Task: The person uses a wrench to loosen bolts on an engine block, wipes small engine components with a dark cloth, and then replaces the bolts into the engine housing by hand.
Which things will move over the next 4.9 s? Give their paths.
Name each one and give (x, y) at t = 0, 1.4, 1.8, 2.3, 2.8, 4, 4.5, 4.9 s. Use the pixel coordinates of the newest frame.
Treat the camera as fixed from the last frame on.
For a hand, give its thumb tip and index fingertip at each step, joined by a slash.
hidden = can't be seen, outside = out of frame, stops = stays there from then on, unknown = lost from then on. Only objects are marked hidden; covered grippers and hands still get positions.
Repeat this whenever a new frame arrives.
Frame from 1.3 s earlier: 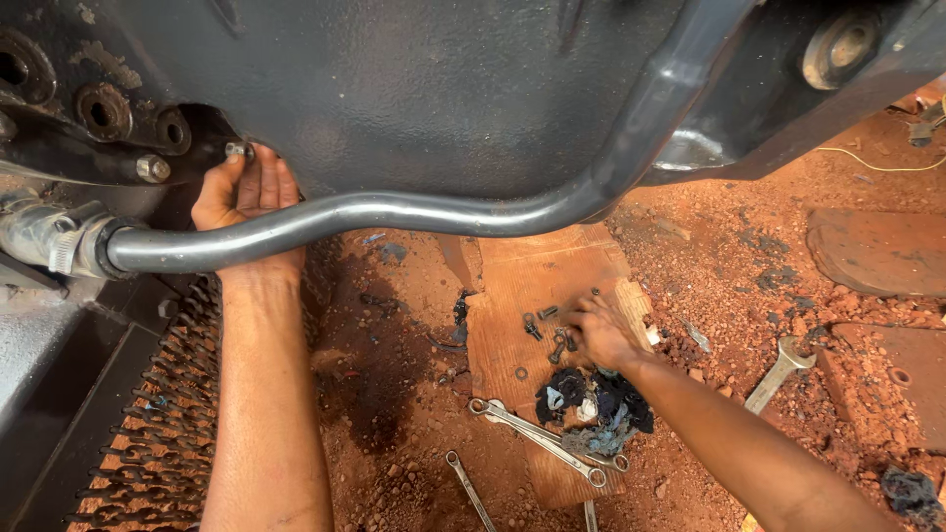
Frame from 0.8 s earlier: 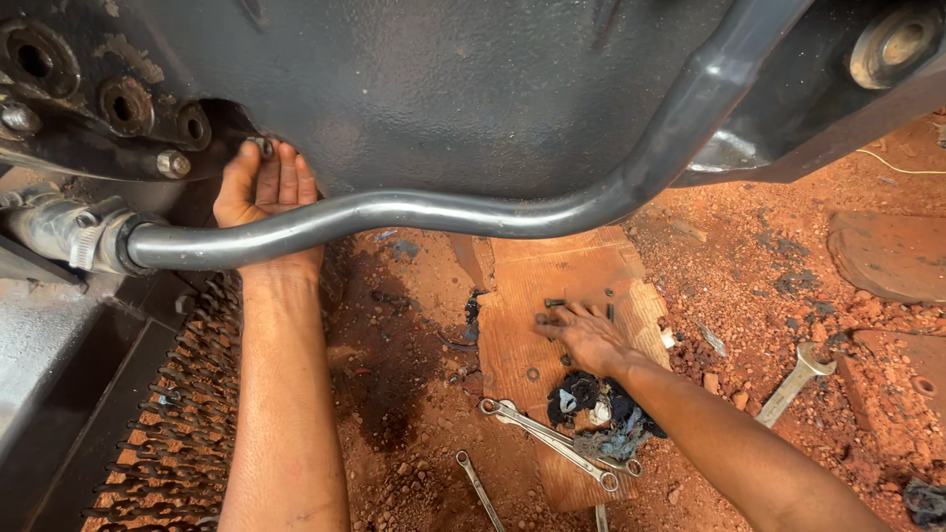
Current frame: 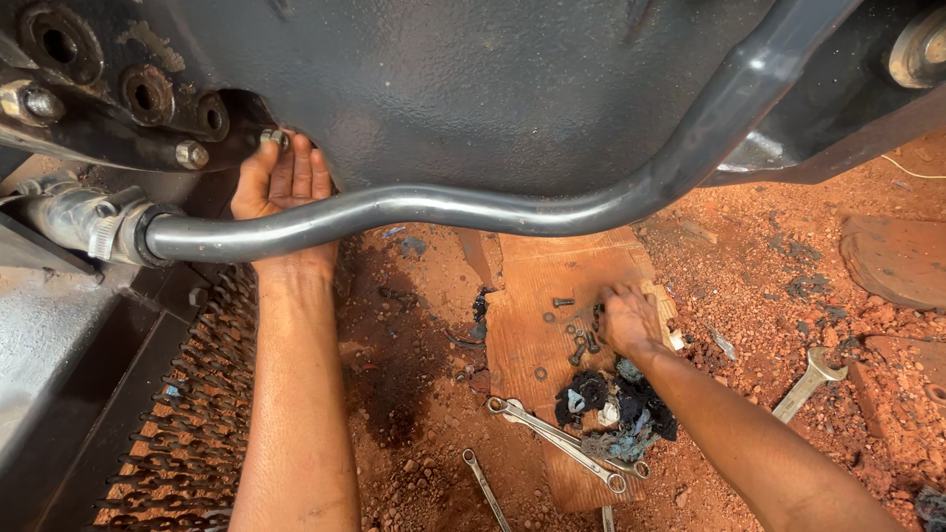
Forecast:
steel hex nut: (273, 139) (290, 189) stops
right hand: (609, 322)/(602, 308) (584, 338)/(570, 323) (585, 338)/(573, 330) (584, 343)/(576, 331) (592, 343)/(574, 328) (581, 353)/(563, 333) (559, 345)/(549, 340) (550, 344)/(541, 340)

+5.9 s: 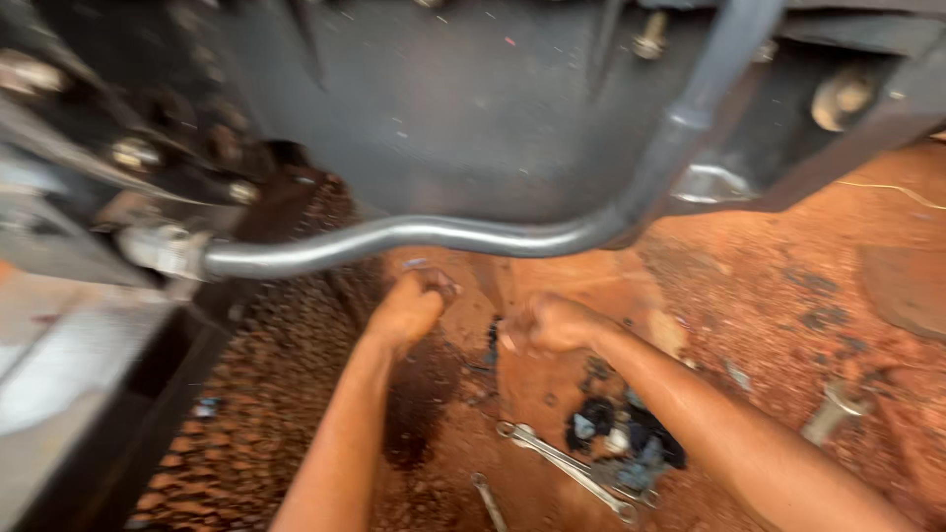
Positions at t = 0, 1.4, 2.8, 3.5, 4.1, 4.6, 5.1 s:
dark cloth rag: (621, 436) (640, 437) (564, 379) (563, 375) (552, 366) (556, 360) (565, 362)
small metal washer: hidden hidden (546, 300) (537, 288) (530, 292) (525, 285) (495, 270)
left hand: (453, 294)/(456, 296) (456, 393)/(458, 391) (538, 317)/(530, 320) (531, 298)/(535, 307) (527, 299)/(527, 287) (523, 297)/(519, 295) (494, 276)/(495, 278)
right hand: (521, 341)/(526, 342) (628, 445)/(596, 413) (551, 300)/(543, 313) (548, 293)/(538, 300) (543, 298)/(538, 293) (548, 288)/(542, 287) (569, 286)/(557, 285)

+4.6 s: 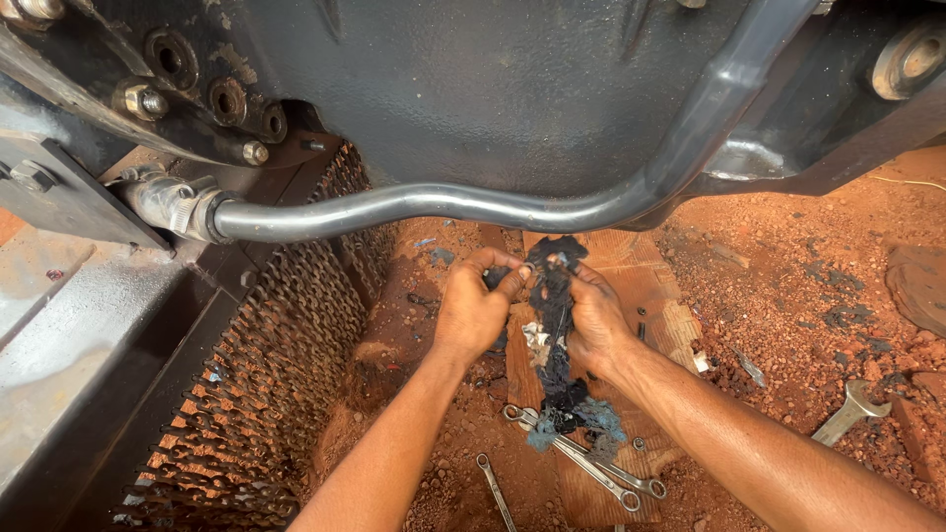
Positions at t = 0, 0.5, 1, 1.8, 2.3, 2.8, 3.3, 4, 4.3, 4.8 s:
dark cloth rag: (556, 340) (565, 345) (460, 395) stops
steel hex nut: hidden hidden hidden (531, 343) (536, 349) (514, 349) (478, 283) (372, 191) (318, 145) (316, 144)
small metal washer: (526, 267) (497, 251) (432, 213) (323, 150) (320, 146) (321, 148) hidden hidden hidden hidden
left hand: (524, 280)/(520, 278) (495, 257)/(496, 259) (492, 296)/(502, 292) (320, 163)/(331, 158) (322, 158)/(326, 150) (321, 157)/(334, 148) (451, 261)/(450, 254) (372, 183)/(375, 176) (320, 157)/(325, 149) (320, 155)/(325, 146)
right hand: (551, 272)/(544, 270) (571, 271)/(560, 270) (520, 271)/(489, 282) (534, 303)/(509, 322) (534, 312)/(515, 328) (508, 335)/(493, 325) (483, 277)/(480, 269) (505, 283)/(505, 278) (508, 299)/(508, 295) (507, 307)/(505, 307)

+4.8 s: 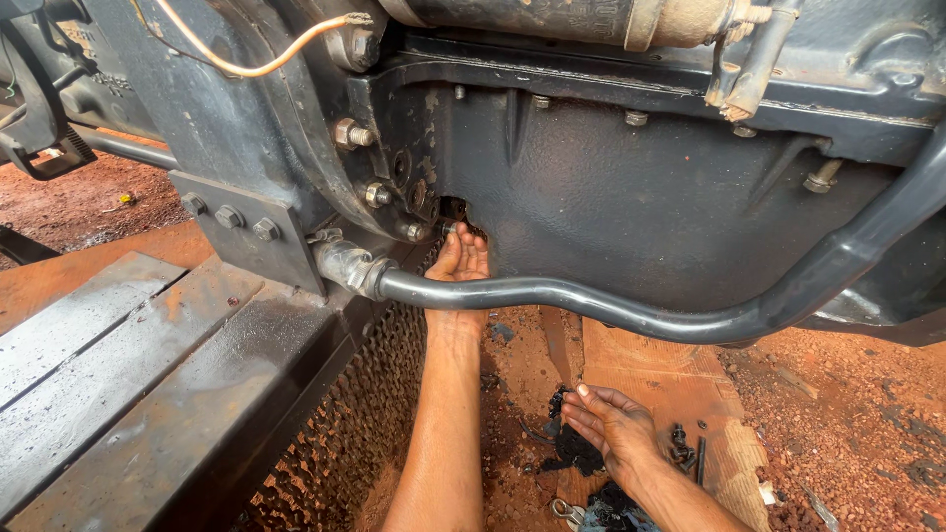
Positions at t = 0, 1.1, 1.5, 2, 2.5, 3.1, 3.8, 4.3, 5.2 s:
offset double ring wrench: (566, 513) (566, 513) (566, 513) (566, 513) (566, 513) (566, 513) (566, 513) (582, 511) (586, 498)
right hand: (584, 393)/(580, 393) (583, 394)/(581, 394) (592, 405)/(590, 398) (684, 441)/(687, 435) (656, 497)/(652, 484) (634, 500)/(622, 480) outside/(599, 525) (603, 531)/(601, 515) (595, 510)/(593, 493)

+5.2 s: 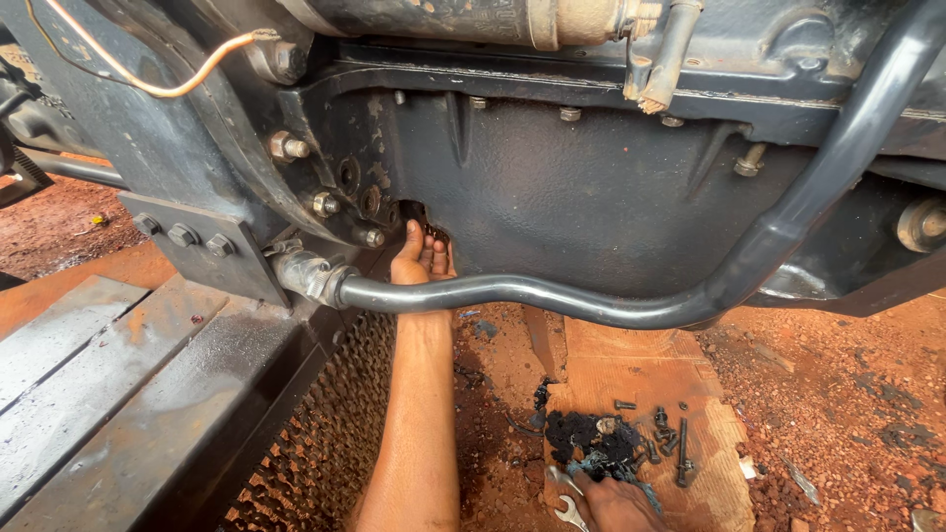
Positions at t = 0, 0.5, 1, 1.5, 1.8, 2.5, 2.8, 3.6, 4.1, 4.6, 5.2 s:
offset double ring wrench: (571, 485) (485, 393) (441, 240) (435, 296) (433, 240) (440, 239) (440, 239) (453, 299) (462, 251) (452, 233) (436, 247)
left hand: (412, 224)/(424, 231) (405, 302)/(412, 301) (354, 352)/(361, 346) (334, 326)/(342, 321) (359, 295)/(369, 301) (368, 294)/(376, 301) (374, 296)/(380, 300) (377, 296)/(370, 279) (380, 295)/(374, 279) (373, 295)/(371, 281) (441, 256)/(397, 249)
right hand: (582, 496)/(580, 480) (490, 356)/(466, 380) (442, 261)/(424, 274) (444, 279)/(423, 299) (438, 258)/(422, 287) (448, 259)/(436, 276) (442, 261)/(438, 277) (452, 323)/(426, 359) (469, 304)/(463, 311) (467, 287)/(461, 299) (457, 324)/(461, 320)

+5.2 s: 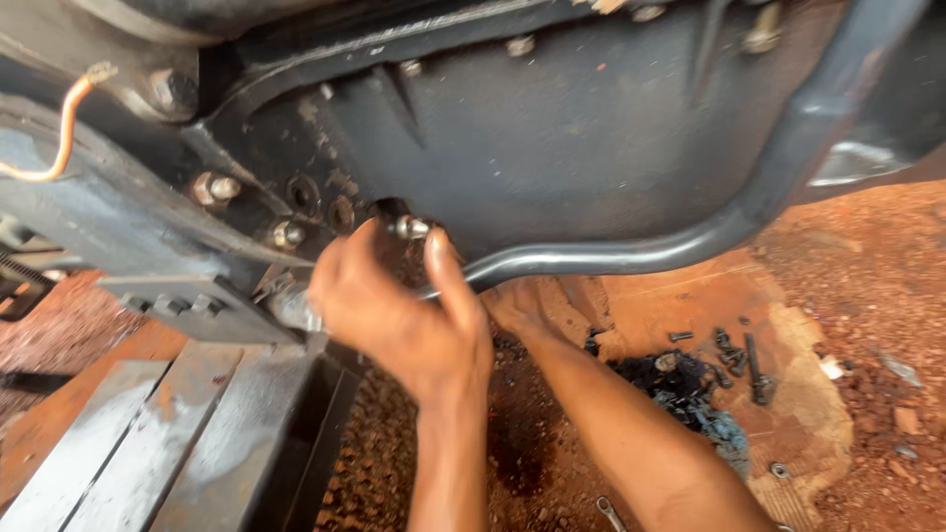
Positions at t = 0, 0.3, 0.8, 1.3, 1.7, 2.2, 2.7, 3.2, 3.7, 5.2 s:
dark cloth rag: (680, 392) (680, 392) (680, 392) (680, 392) (680, 392) (680, 392) (680, 392) (680, 392) (680, 392) (619, 397)
offset double ring wrench: (427, 232) (431, 225) (435, 220) (432, 216) (420, 222) (426, 214) (584, 323) (720, 416) (768, 465) (768, 465)
steel hex nut: (405, 228) (407, 224) (415, 218) (413, 215) (404, 217) (410, 208) (420, 222) stops
left hand: (426, 246)/(376, 251) (445, 221)/(446, 250) (456, 219)/(458, 250) (460, 218)/(458, 246) (454, 227)/(451, 248) (460, 227)/(451, 247) (467, 245)/(455, 264) (526, 283)/(508, 267) (669, 365)/(668, 365) (595, 328)/(573, 321)
right hand: (481, 297)/(485, 291) (477, 306)/(483, 304) (455, 305)/(463, 309) (466, 307)/(465, 314) (464, 310)/(468, 317) (455, 327)/(465, 337) (497, 283)/(490, 319) (726, 409)/(706, 377) (736, 359)/(722, 341) (674, 338)/(668, 328)

